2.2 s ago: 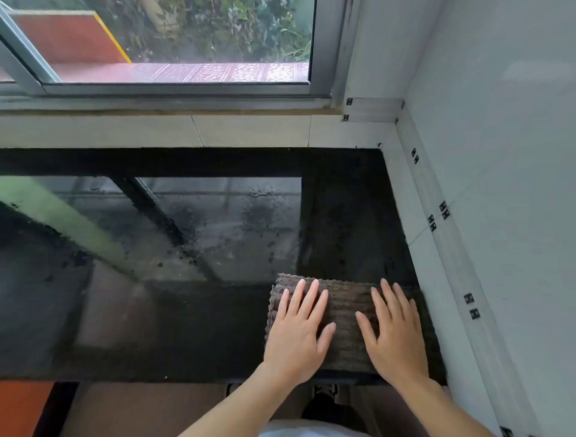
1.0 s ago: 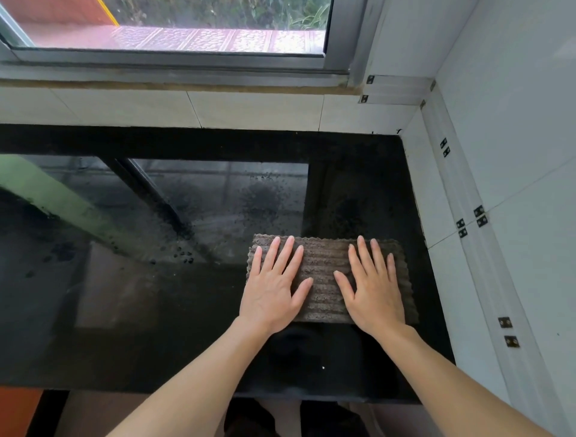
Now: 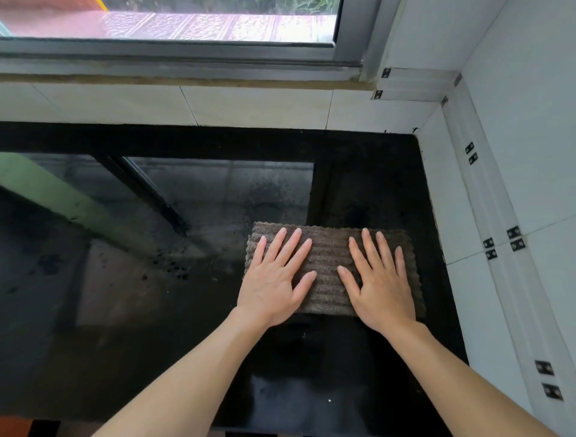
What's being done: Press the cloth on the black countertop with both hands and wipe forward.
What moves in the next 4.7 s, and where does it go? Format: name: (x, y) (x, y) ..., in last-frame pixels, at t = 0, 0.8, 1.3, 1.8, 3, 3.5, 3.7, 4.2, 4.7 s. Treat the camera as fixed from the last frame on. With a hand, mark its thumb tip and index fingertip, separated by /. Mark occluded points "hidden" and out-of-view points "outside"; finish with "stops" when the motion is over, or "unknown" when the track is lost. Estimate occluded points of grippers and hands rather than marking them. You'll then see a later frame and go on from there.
gray-brown ribbed cloth: (332, 270) (333, 242) (337, 324) (346, 259) (349, 239) (336, 185) (336, 193) (332, 231) (336, 183)
left hand: (313, 270)/(307, 235) (316, 243)/(308, 211) (315, 327)/(308, 286) (329, 256)/(322, 223) (331, 236)/(327, 205) (320, 184)/(314, 159) (319, 192)/(315, 168) (314, 234)/(307, 203) (326, 183)/(314, 158)
right hand: (342, 266)/(355, 236) (343, 239)/(353, 210) (347, 325)/(360, 290) (355, 257)/(368, 226) (359, 237)/(374, 212) (344, 181)/(357, 160) (343, 191)/(355, 168) (343, 239)/(357, 213) (343, 186)/(357, 165)

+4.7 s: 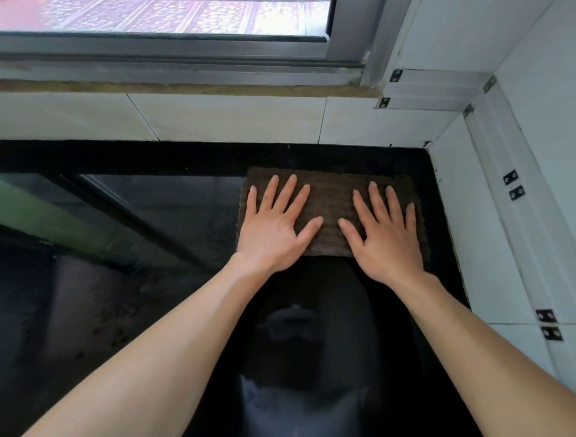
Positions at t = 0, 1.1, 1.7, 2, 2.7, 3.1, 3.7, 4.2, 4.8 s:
gray-brown ribbed cloth: (332, 214) (362, 228) (282, 340) (221, 395) (209, 295) (211, 245) (190, 298) (205, 201) (208, 174)
left hand: (320, 216)/(305, 181) (348, 231)/(335, 194) (260, 355)/(252, 297) (193, 414)/(191, 347) (190, 298)/(180, 252) (190, 252)/(182, 212) (166, 306)/(161, 256) (187, 204)/(181, 171) (190, 177)/(185, 147)
right hand: (342, 220)/(357, 189) (375, 233)/(392, 203) (297, 355)/(325, 303) (233, 415)/(271, 352) (219, 304)/(243, 258) (218, 251)/(239, 212) (199, 309)/(229, 264) (209, 209)/(234, 179) (212, 176)/(236, 150)

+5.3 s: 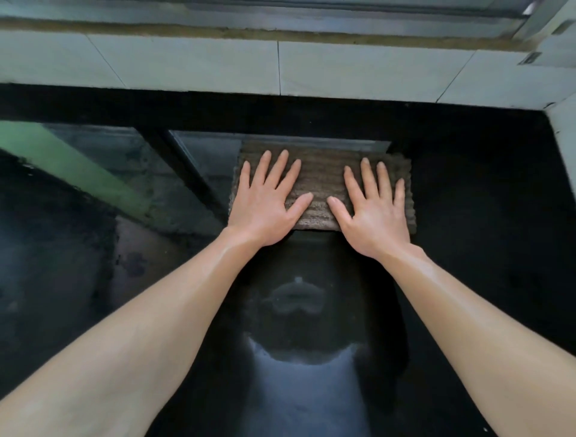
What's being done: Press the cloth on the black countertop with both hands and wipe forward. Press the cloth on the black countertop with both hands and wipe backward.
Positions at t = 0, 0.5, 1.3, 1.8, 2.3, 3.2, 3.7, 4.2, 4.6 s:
gray-brown ribbed cloth: (322, 188) (313, 279) (305, 288) (291, 290) (257, 337) (221, 305) (185, 261) (162, 253) (139, 324)
left hand: (308, 194)/(295, 158) (296, 290)/(282, 242) (293, 287)/(285, 241) (275, 289)/(266, 242) (238, 336)/(236, 286) (200, 308)/(193, 262) (163, 262)/(163, 219) (141, 253)/(140, 211) (116, 328)/(129, 283)
right hand: (333, 198)/(350, 166) (327, 294)/(345, 250) (316, 289)/(325, 249) (302, 292)/(316, 250) (266, 342)/(285, 296) (230, 308)/(246, 266) (192, 263)/(213, 225) (166, 254)/(192, 216) (146, 341)/(167, 298)

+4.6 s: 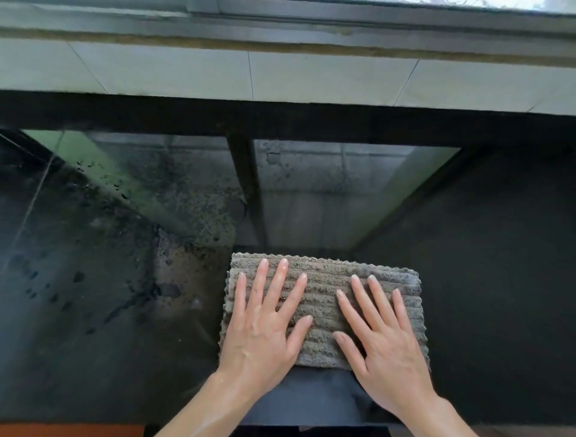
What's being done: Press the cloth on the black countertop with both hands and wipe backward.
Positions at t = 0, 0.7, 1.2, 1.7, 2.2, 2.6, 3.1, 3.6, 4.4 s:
gray-brown ribbed cloth: (323, 314) (318, 190) (316, 134) (323, 138) (329, 193) (329, 253) (323, 311) (295, 249) (255, 302)
left hand: (305, 318)/(298, 278) (305, 187)/(298, 159) (306, 132)/(299, 109) (314, 138)/(306, 113) (319, 193)/(310, 163) (316, 255)/(306, 218) (308, 318)/(295, 276) (281, 252)/(269, 216) (238, 307)/(234, 263)
right hand: (338, 328)/(340, 289) (328, 196)/(329, 170) (327, 137)/(327, 117) (334, 143)/(334, 122) (341, 199)/(342, 171) (342, 261)/(342, 227) (340, 325)/(336, 286) (307, 258)/(306, 223) (267, 319)/(279, 277)

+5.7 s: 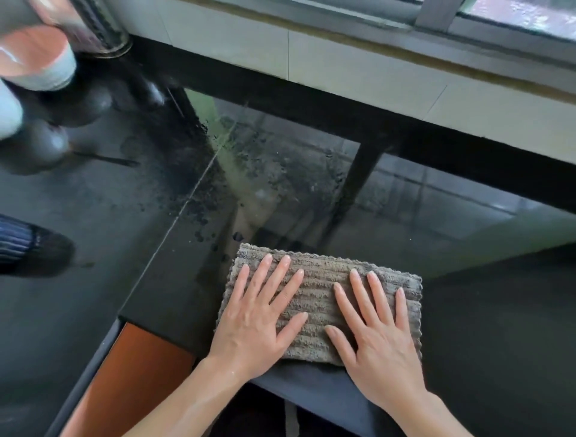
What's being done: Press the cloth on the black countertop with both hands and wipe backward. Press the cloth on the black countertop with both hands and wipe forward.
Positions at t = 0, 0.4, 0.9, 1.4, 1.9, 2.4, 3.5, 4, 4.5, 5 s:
gray-brown ribbed cloth: (320, 308) (309, 257) (305, 211) (297, 241) (327, 166) (350, 131) (326, 232) (303, 279) (276, 183) (242, 219)
left hand: (300, 312)/(296, 269) (292, 257)/(290, 219) (289, 212)/(291, 179) (283, 237)/(290, 204) (315, 161)/(319, 135) (338, 124)/(339, 101) (311, 232)/(314, 194) (285, 282)/(284, 243) (261, 183)/(261, 154) (224, 219)/(226, 184)
right hand: (331, 326)/(338, 286) (317, 272)/(328, 238) (313, 222)/(325, 193) (302, 259)/(319, 230) (333, 172)/(345, 152) (358, 136)/(366, 117) (334, 245)/(348, 217) (309, 299)/(320, 263) (280, 191)/(293, 166) (246, 233)/(263, 204)

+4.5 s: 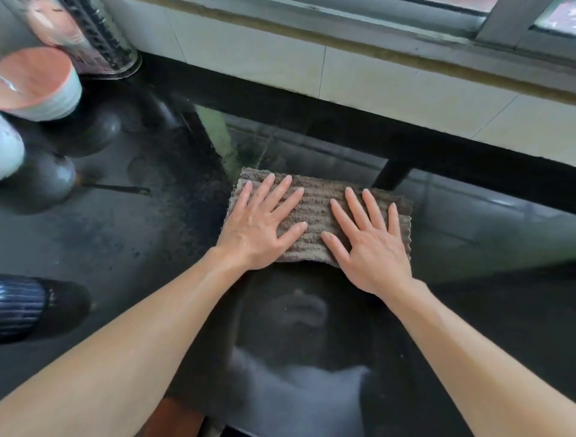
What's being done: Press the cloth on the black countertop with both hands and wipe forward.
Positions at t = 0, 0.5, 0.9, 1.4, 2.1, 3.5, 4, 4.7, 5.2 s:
gray-brown ribbed cloth: (319, 221) (285, 266) (264, 288) (229, 213) (209, 259) (212, 114) (266, 130) (265, 226) (228, 246)
left hand: (303, 223)/(299, 186) (266, 268)/(263, 225) (241, 296)/(239, 254) (209, 222)/(203, 186) (199, 263)/(193, 225) (205, 110)/(197, 88) (267, 129)/(263, 104) (268, 229)/(265, 190) (230, 251)/(224, 212)
right hand: (327, 231)/(335, 199) (292, 283)/(305, 246) (271, 304)/(280, 266) (233, 220)/(243, 189) (218, 272)/(226, 236) (219, 115)/(224, 92) (276, 134)/(288, 111) (280, 243)/(297, 208) (239, 254)/(252, 218)

